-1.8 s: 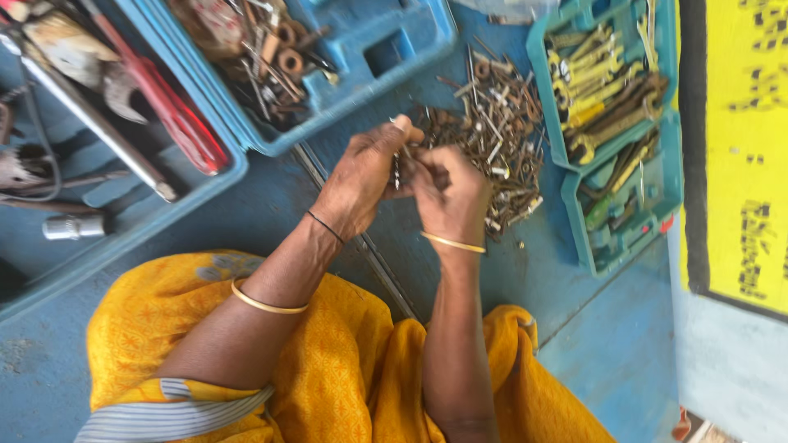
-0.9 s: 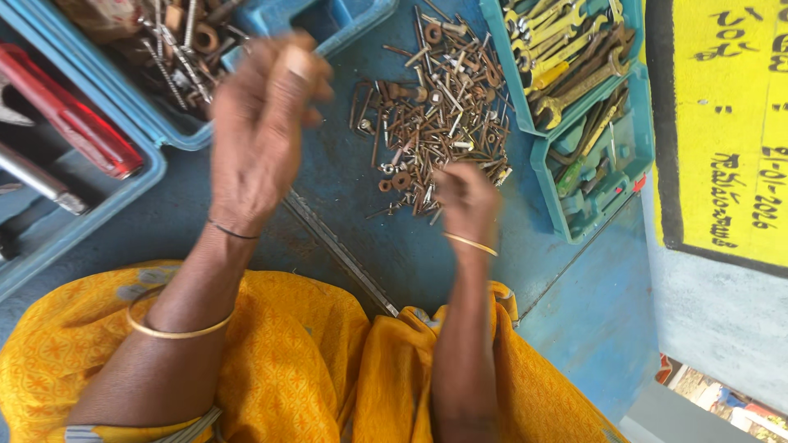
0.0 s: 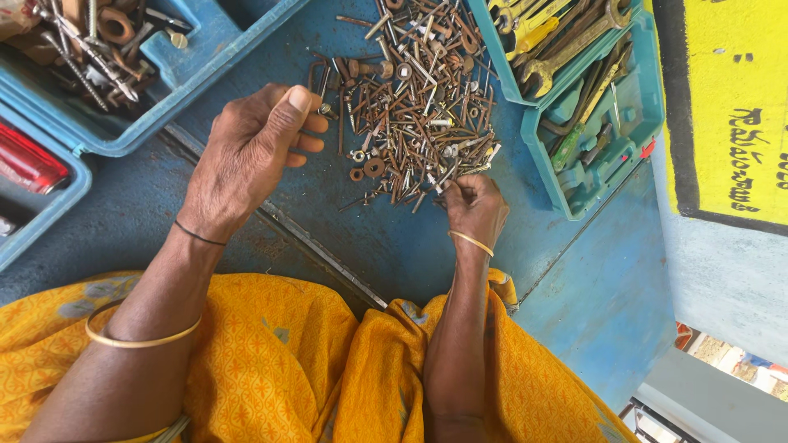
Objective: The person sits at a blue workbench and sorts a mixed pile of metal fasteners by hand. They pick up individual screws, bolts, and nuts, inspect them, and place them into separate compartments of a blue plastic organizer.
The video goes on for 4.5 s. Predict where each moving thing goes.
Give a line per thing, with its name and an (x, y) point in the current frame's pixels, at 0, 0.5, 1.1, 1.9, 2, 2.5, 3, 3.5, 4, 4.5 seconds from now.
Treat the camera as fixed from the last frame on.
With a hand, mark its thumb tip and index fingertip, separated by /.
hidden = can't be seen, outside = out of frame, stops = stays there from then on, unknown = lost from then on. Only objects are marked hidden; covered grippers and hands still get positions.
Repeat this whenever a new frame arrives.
bunch of rusty nails: hidden (442, 196) (312, 166) (311, 156) (299, 148) hidden hidden hidden hidden hidden
left hand: (300, 93)/(317, 107) (321, 116)/(352, 145) (313, 120)/(341, 132) (288, 95)/(334, 115) (279, 84)/(329, 97) outside outside (273, 73)/(310, 77) (289, 98)/(329, 116) (291, 110)/(319, 124)
right hand: (450, 182)/(459, 184) (440, 185)/(441, 186) (434, 181)/(436, 179) (463, 196)/(466, 188) (442, 181)/(446, 171) outside (364, 119)/(364, 104) (440, 208)/(445, 199) (434, 202)/(438, 200) (379, 172)/(380, 153)

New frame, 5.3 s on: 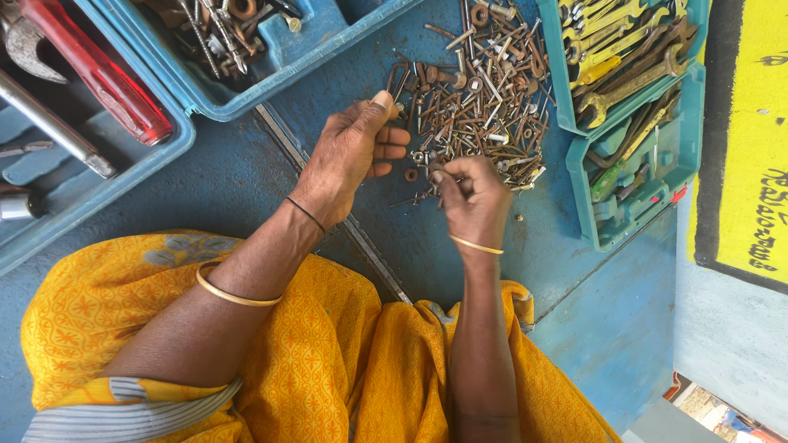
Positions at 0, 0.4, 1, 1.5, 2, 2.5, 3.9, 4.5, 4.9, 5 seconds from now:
small rusty nut: (411, 175) (411, 175) (425, 167) (438, 159) hidden hidden hidden hidden hidden hidden
thin dark nail: hidden hidden hidden hidden hidden hidden (390, 155) (374, 153) (375, 155) hidden
bunch of small screws: hidden hidden hidden hidden hidden hidden (429, 172) (418, 197) stops
left hand: (380, 97)/(397, 118) (379, 95)/(407, 128) (360, 70)/(419, 110) (350, 57)/(405, 98) outside outside (381, 93)/(420, 134) (377, 93)/(409, 128) stops
right hand: (440, 169)/(445, 167) (433, 162)/(433, 153) (406, 184)/(419, 167) (449, 166)/(435, 144) outside (441, 124)/(444, 103) (429, 181)/(434, 170) (421, 196)/(430, 196) stops

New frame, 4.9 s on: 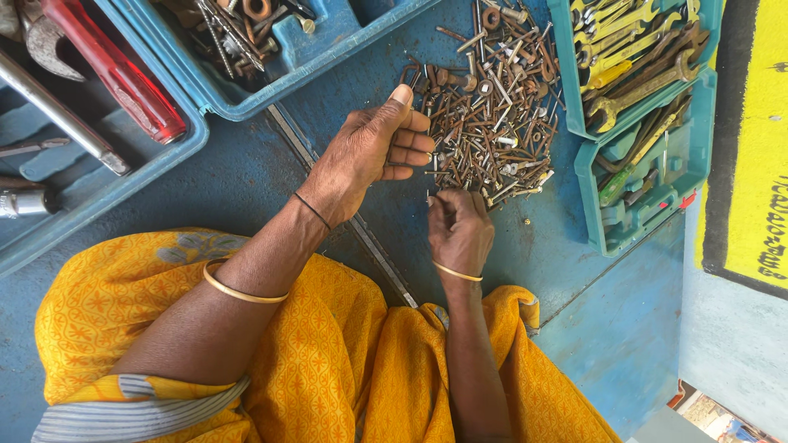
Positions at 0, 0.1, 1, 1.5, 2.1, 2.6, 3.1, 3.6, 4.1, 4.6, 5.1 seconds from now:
bunch of small screws: (430, 197) (435, 197) (440, 203) (443, 206) (442, 203) (464, 190) outside hidden hidden hidden hidden
left hand: (397, 89)/(425, 126) (398, 89)/(426, 126) (399, 85)/(427, 124) (398, 84)/(426, 120) (399, 82)/(426, 120) (391, 69)/(426, 107) outside outside (417, 70)/(429, 96) (416, 53)/(428, 88) (414, 57)/(425, 91)
right hand: (438, 200)/(442, 196) (438, 200)/(444, 198) (458, 212)/(449, 200) (449, 209)/(450, 201) (445, 209)/(451, 203) (478, 194)/(469, 166) outside (426, 77)/(423, 22) (475, 205)/(479, 187) (456, 202)/(460, 191) (445, 210)/(453, 194)

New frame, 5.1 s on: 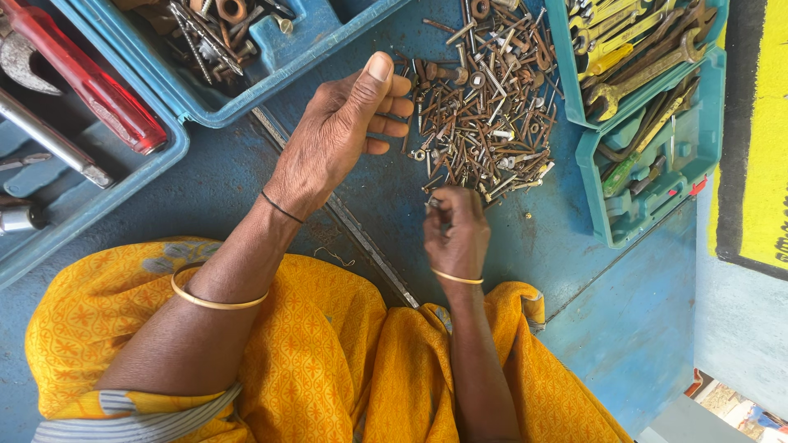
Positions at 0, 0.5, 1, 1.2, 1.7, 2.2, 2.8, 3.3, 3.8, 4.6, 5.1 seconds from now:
bunch of small bolts and nuts: (432, 203) (443, 194) (422, 181) (413, 174) (388, 158) (323, 77) hidden hidden hidden hidden hidden
left hand: (377, 56)/(401, 90) (409, 117)/(423, 152) (401, 112)/(416, 145) (400, 113)/(416, 143) (367, 78)/(427, 125) outside/(375, 17) outside outside/(364, 3) (377, 63)/(407, 84) (411, 116)/(418, 146) (408, 123)/(411, 155)
right hand: (433, 211)/(439, 194) (455, 205)/(465, 184) (420, 203)/(431, 191) (425, 199)/(430, 189) (437, 182)/(441, 173) (354, 70)/(334, 43) outside (500, 185)/(500, 168) (443, 207)/(455, 210) (444, 215)/(449, 211) (427, 207)/(429, 204)

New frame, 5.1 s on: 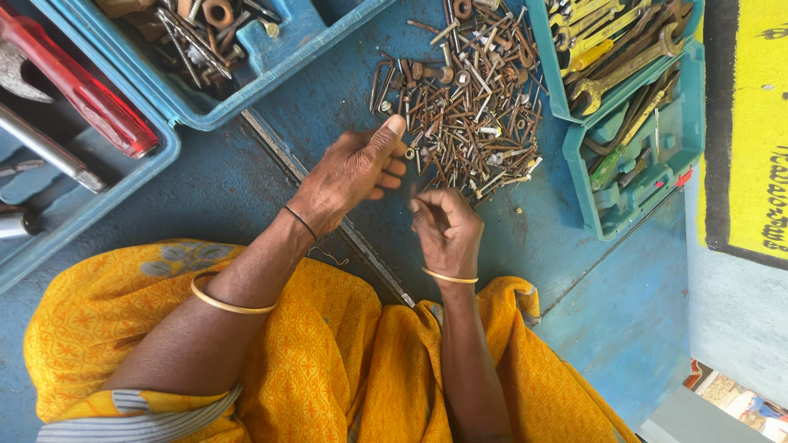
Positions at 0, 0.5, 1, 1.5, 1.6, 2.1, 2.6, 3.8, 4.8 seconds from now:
left hand: (392, 121)/(398, 154) (367, 93)/(387, 127) (364, 91)/(388, 126) (363, 90)/(386, 127) (362, 90)/(386, 126) (366, 92)/(390, 128) (310, 50)/(376, 103) (354, 54)/(379, 88) (378, 109)/(401, 146)
right hand: (416, 205)/(418, 202) (404, 159)/(412, 147) (445, 167)/(446, 154) (422, 170)/(424, 166) (416, 169)/(422, 167) (422, 174)/(423, 170) (380, 122)/(384, 115) (452, 206)/(449, 202) (446, 200)/(445, 191)

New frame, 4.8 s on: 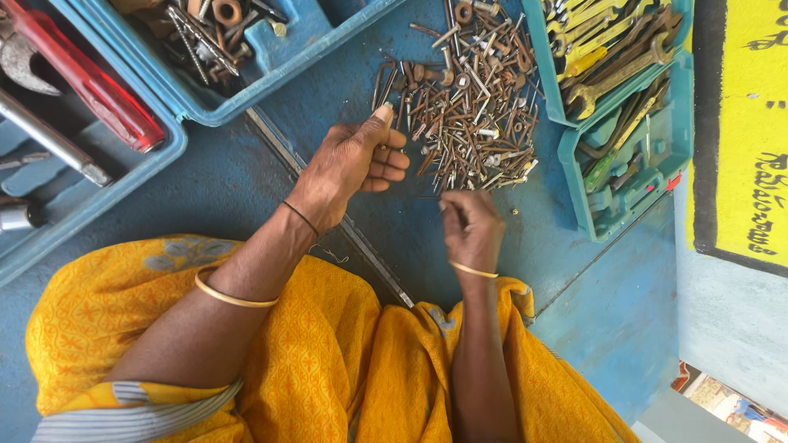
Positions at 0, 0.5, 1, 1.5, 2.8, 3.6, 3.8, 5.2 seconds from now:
small silver screw: hidden hidden hidden hidden hidden hidden (476, 189) (437, 183)
left hand: (380, 111)/(401, 148) (383, 157)/(401, 143) (385, 125)/(403, 154) (390, 133)/(404, 150) (331, 6)/(369, 34) (416, 144)/(422, 171) (412, 145)/(416, 170) (410, 188)/(435, 167)
right hand: (445, 202)/(444, 193) (432, 202)/(433, 200) (451, 188)/(451, 184) (475, 219)/(480, 218) (516, 192)/(517, 185) (470, 204)/(471, 197) (474, 199)/(475, 193) (443, 190)/(449, 177)

